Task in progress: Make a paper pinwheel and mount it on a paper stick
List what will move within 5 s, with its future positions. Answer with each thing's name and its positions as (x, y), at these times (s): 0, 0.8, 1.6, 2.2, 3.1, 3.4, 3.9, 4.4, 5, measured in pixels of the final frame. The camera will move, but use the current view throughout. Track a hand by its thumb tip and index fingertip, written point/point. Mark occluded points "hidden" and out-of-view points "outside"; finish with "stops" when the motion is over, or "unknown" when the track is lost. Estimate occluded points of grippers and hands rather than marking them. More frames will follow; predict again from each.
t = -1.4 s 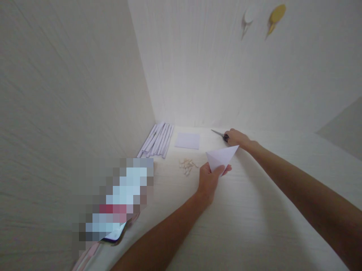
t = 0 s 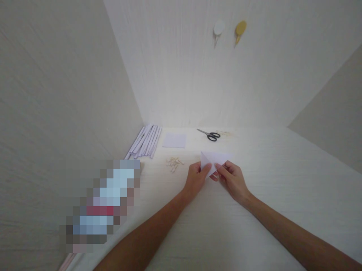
left hand: (213, 162)/(217, 169) (216, 168)/(218, 174) (215, 174)/(216, 172) (217, 173)/(219, 176) (214, 169)/(216, 175) (214, 169)/(219, 174) (221, 173)/(216, 177) stops

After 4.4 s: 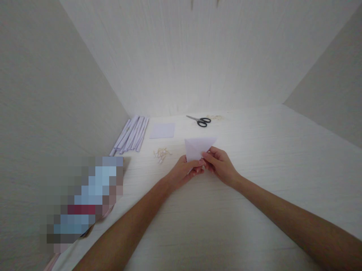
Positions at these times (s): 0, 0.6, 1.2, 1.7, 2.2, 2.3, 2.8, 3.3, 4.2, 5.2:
left hand: (205, 163)/(202, 167) (205, 163)/(202, 167) (206, 163)/(202, 167) (206, 164)/(202, 165) (206, 163)/(204, 166) (205, 161)/(203, 167) (205, 162)/(202, 167) (205, 162)/(202, 167) (206, 163)/(205, 163) (187, 145)/(206, 160)

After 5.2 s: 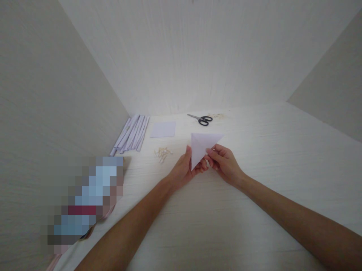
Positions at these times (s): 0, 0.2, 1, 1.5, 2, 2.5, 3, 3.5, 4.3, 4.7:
black-handled scissors: (200, 119) (200, 119) (200, 119) (200, 119) (200, 119) (200, 119) (200, 119) (199, 119) (240, 122) (249, 149)
creased white paper square: (203, 146) (202, 146) (198, 148) (202, 148) (198, 147) (199, 146) (190, 145) (193, 147) (199, 147) (213, 162)
left hand: (189, 145)/(209, 159) (188, 144)/(209, 160) (203, 154)/(205, 157) (198, 151)/(197, 148) (192, 146)/(196, 148) (195, 148)/(198, 148) (185, 145)/(186, 155) (187, 146)/(186, 160) (191, 147)/(193, 157) (203, 163)/(203, 171)
right hand: (206, 150)/(210, 157) (206, 150)/(210, 157) (205, 153)/(204, 153) (206, 152)/(205, 156) (208, 150)/(205, 154) (210, 148)/(208, 156) (206, 152)/(209, 164) (208, 119)/(208, 120) (229, 131)/(225, 131) (228, 150)/(225, 152)

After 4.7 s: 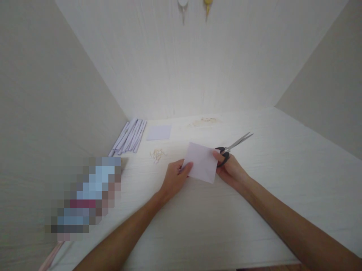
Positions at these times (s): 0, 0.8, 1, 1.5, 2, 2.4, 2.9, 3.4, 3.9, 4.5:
black-handled scissors: (227, 150) (227, 152) (227, 151) (227, 152) (230, 150) (208, 167) (198, 176) stops
creased white paper square: (200, 162) (194, 160) (194, 160) (195, 160) (196, 153) (179, 132) (181, 132) stops
left hand: (191, 163)/(192, 170) (178, 155)/(184, 155) (178, 155)/(184, 155) (182, 156)/(187, 153) (184, 145)/(188, 142) (167, 127)/(169, 121) (168, 127)/(169, 120) (171, 128)/(174, 124) stops
right hand: (212, 151)/(211, 153) (211, 153)/(213, 154) (210, 153)/(213, 154) (211, 152)/(214, 154) (217, 148)/(215, 154) (205, 178)/(201, 192) (192, 187)/(200, 201) (189, 188)/(201, 201) stops

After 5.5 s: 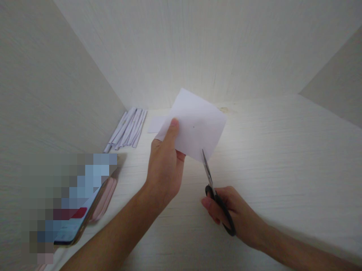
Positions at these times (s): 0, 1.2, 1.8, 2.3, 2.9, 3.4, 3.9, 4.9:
black-handled scissors: (213, 190) (212, 188) (213, 188) (215, 188) (213, 188) (214, 187) (212, 187) (239, 173)
creased white paper square: (193, 127) (193, 127) (198, 132) (202, 136) (201, 137) (201, 136) (200, 135) (198, 162)
left hand: (178, 120)/(182, 117) (180, 121)/(181, 115) (183, 124)/(186, 122) (188, 129)/(189, 126) (188, 129)/(188, 128) (189, 129)/(190, 129) (187, 128)/(191, 128) (198, 139)/(195, 154)
right hand: (200, 201)/(216, 219) (198, 200)/(217, 222) (199, 198)/(217, 220) (200, 197)/(216, 219) (200, 195)/(217, 219) (200, 194)/(218, 224) (199, 198)/(215, 223) (212, 176)/(219, 182)

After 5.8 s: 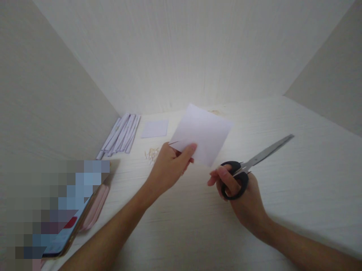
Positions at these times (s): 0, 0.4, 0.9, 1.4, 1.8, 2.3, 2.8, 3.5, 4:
black-handled scissors: (245, 169) (212, 184) (211, 185) stops
creased white paper square: (201, 135) (186, 117) (193, 122) (195, 124) stops
left hand: (195, 145)/(191, 163) (180, 133)/(176, 154) (186, 138)/(179, 159) (188, 141)/(181, 160) stops
right hand: (217, 168)/(214, 181) (201, 189)/(208, 210) (198, 192)/(207, 211) (197, 191)/(208, 212) (197, 192)/(208, 212) stops

